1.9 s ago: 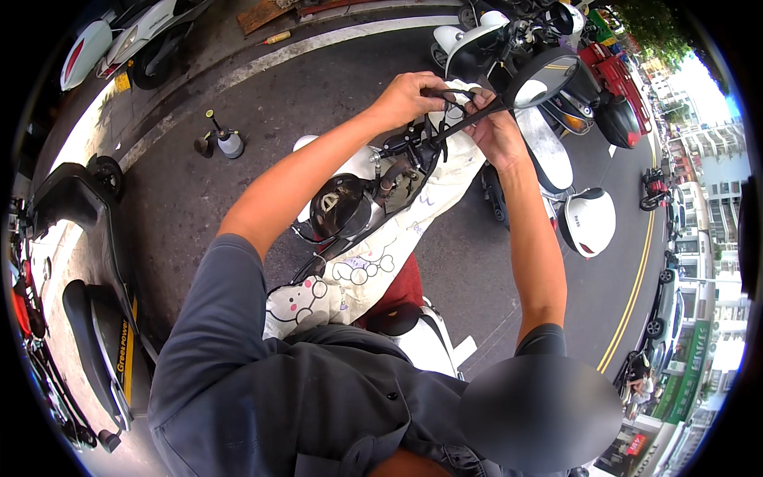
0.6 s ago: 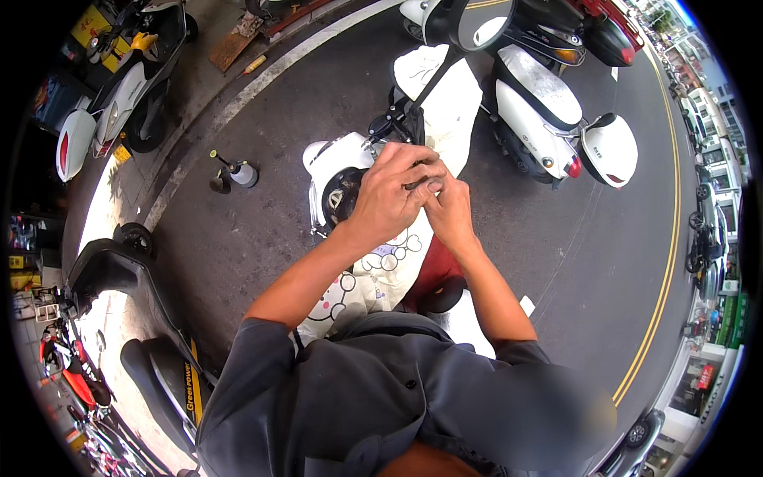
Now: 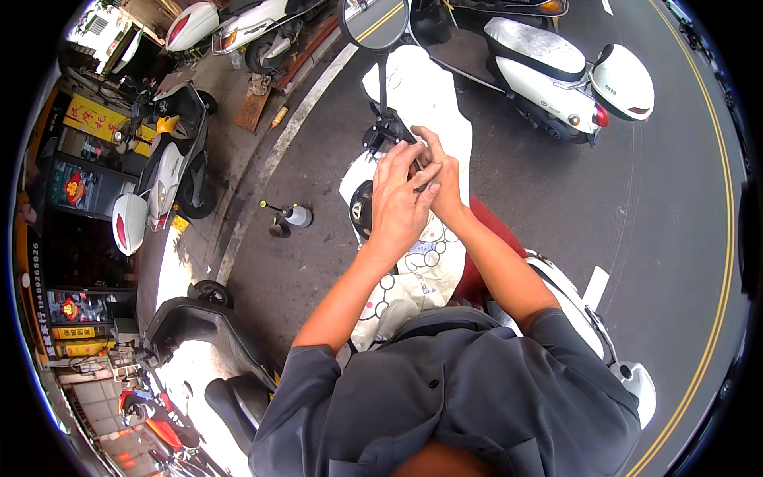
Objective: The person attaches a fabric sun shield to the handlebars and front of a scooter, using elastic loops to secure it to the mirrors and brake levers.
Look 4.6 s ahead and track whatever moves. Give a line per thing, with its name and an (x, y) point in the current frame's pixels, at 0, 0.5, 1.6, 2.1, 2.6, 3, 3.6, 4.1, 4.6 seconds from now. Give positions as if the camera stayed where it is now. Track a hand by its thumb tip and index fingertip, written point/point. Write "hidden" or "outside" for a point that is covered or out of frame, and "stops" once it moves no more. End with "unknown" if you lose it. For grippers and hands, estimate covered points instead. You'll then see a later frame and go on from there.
white cartoon-print fabric sun shield with black straps: (429, 244) (427, 248) (416, 234) (425, 227) stops
left hand: (434, 186)/(438, 166) (375, 128)/(389, 133) (393, 128)/(395, 133) (385, 128)/(390, 134) (385, 129)/(390, 132) (385, 129)/(386, 131) (396, 128)/(400, 119) (371, 117)/(369, 110) (370, 124)/(375, 116)
right hand: (408, 162)/(411, 142) (399, 152)/(387, 160) (405, 134)/(406, 121) (388, 145)/(387, 127) (395, 139)/(393, 126) (393, 131)/(397, 130) (402, 119)/(405, 122) (395, 126)/(396, 124) (406, 119)/(412, 114)

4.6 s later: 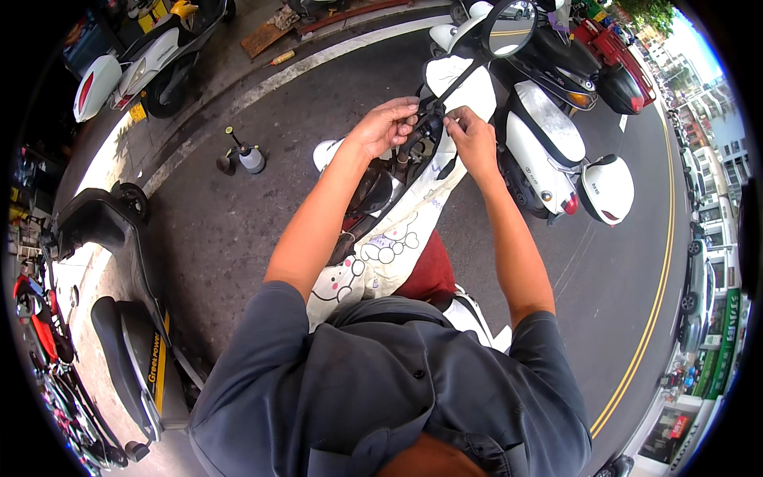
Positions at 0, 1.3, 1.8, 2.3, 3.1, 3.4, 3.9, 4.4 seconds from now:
left hand: (412, 106)/(418, 102) (441, 124)/(441, 121) (426, 118)/(428, 124) (429, 124)/(426, 124) (428, 119)/(428, 115) (428, 121)/(429, 120) (429, 117)/(433, 114) (418, 98)/(418, 94)
right hand: (448, 121)/(453, 120) (456, 132)/(446, 133) (440, 145)/(435, 140) (440, 120)/(445, 120) (441, 119)/(445, 118) (487, 133)/(491, 133) (445, 113)/(449, 117) (474, 110)/(470, 112)

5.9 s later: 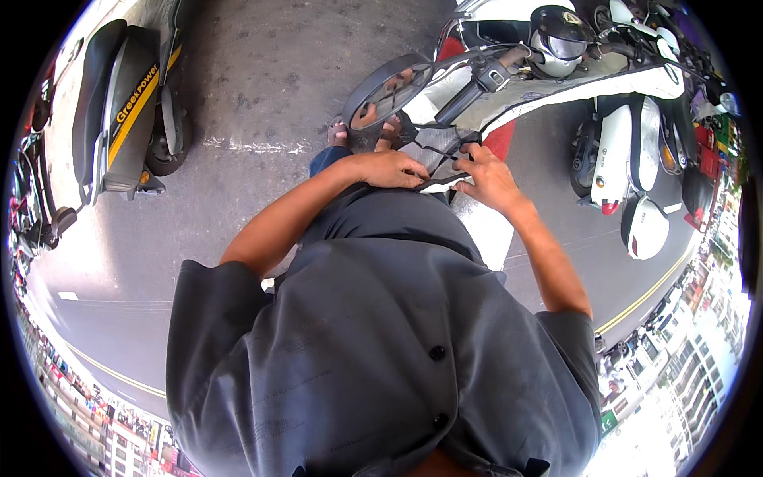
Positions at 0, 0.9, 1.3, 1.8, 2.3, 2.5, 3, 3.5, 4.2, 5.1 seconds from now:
white cartoon-print fabric sun shield with black straps: (542, 98) (536, 88) (550, 80) (541, 84) (536, 82) (532, 84) (535, 87) (533, 87) (535, 85) (553, 76)
left hand: (418, 183)/(428, 175) (392, 81)/(396, 77) (444, 52)/(449, 51) (419, 106)/(428, 93) (427, 117)/(435, 113) (434, 115)/(443, 113) (445, 129)/(453, 129) (461, 120)/(438, 125) (453, 95)/(451, 99) (456, 92)/(458, 92)
right hand: (457, 184)/(458, 164) (436, 138)/(441, 132) (468, 118)/(472, 114) (466, 119)/(465, 125) (459, 115)/(470, 95) (466, 109)/(476, 96) (459, 123)/(467, 112) (473, 132)/(471, 119) (457, 123)/(455, 125) (467, 98)/(464, 100)

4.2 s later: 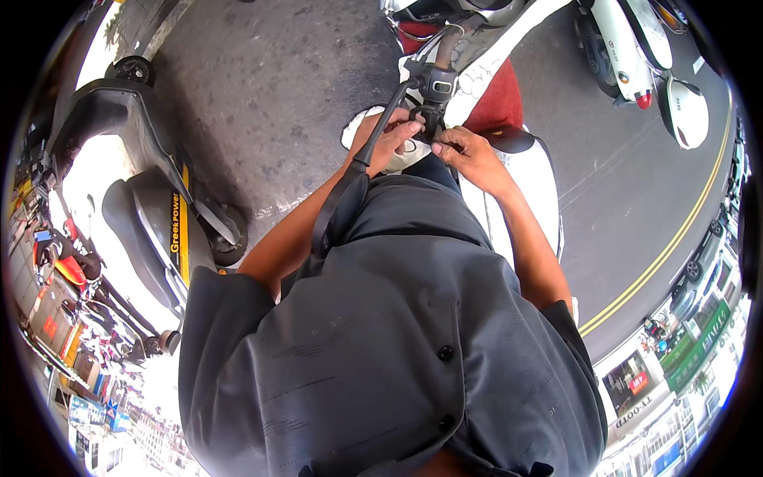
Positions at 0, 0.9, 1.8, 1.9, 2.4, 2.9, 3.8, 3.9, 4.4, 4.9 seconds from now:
white cartoon-print fabric sun shield with black straps: (491, 60) (502, 44) (505, 35) (499, 36) (508, 25) (526, 15) stops
left hand: (418, 126)/(420, 126) (418, 123)/(422, 117) (400, 104)/(407, 100) (395, 100)/(407, 94) (379, 93)/(388, 91) (411, 41)/(417, 47) (392, 56)/(395, 51) (389, 57)/(391, 48) (386, 55)/(384, 46) (369, 52)/(380, 46)
right hand: (437, 147)/(439, 144) (432, 121)/(432, 121) (446, 113)/(447, 103) (446, 110)/(445, 94) (460, 89)/(451, 77) (418, 22)/(400, 15) (422, 60)/(419, 65) (420, 46)/(417, 47) (396, 57)/(404, 60) (422, 48)/(428, 54)

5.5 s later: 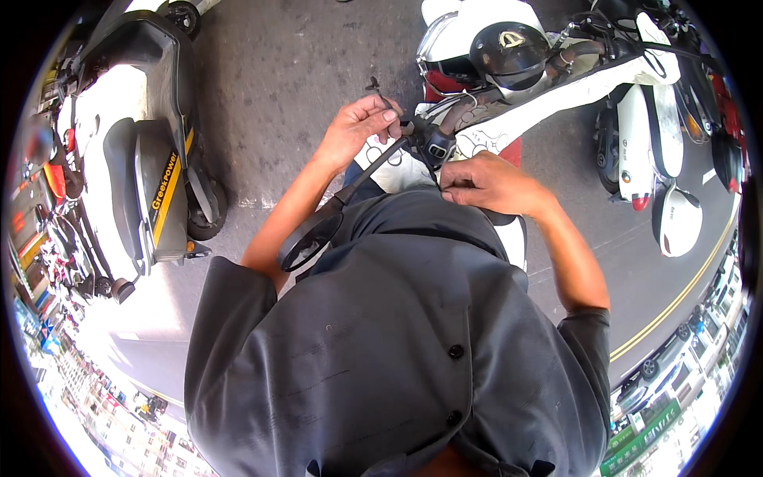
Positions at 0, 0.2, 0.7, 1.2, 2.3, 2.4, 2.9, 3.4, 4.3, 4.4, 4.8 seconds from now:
white cartoon-print fabric sun shield with black straps: (533, 111) (532, 111) (520, 118) (526, 119) (524, 118) (523, 117) (514, 123) (515, 126) (526, 119) (532, 116) (548, 107)
left hand: (391, 113)/(395, 116) (376, 124)/(383, 127) (391, 162)/(398, 156) (385, 152)/(391, 150) (410, 83)/(419, 81) (403, 82)/(412, 81) (363, 110)/(369, 106) (359, 115)/(365, 111) (423, 78)/(423, 60) (423, 111)/(427, 107) (424, 120)/(429, 123)
right hand: (449, 196)/(453, 189) (435, 192)/(437, 187) (398, 198)/(401, 192) (425, 137)/(425, 133) (412, 161)/(424, 153) (403, 178)/(406, 158) (383, 153)/(377, 143) (377, 161)/(370, 153) (433, 96)/(439, 107) (433, 96)/(440, 107) (445, 86)/(443, 78)

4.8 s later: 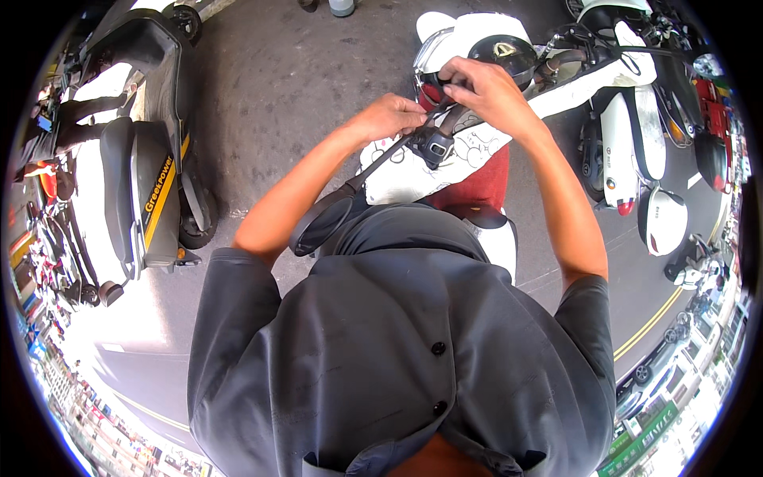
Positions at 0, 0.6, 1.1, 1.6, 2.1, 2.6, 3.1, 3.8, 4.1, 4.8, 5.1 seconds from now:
white cartoon-print fabric sun shield with black straps: (536, 107) (530, 113) (518, 119) (520, 116) (524, 110) (528, 111) (524, 123) (536, 113) (535, 116) (536, 112) (539, 107)
left hand: (423, 122)/(427, 126) (409, 117)/(412, 127) (405, 121)/(409, 118) (399, 121)/(395, 112) (401, 118)/(395, 120) (395, 111)/(398, 113) (410, 125)/(414, 128) (409, 117)/(414, 115) (411, 125)/(413, 118) stops
right hand: (445, 89)/(443, 82) (422, 99)/(425, 86) (407, 145)/(409, 145) (411, 124)/(408, 123) (419, 115)/(419, 112) (455, 142)/(451, 133) (396, 96)/(388, 85) (420, 127)/(424, 128) (414, 138)/(421, 137) (421, 124)/(422, 128) (418, 120)/(416, 121)

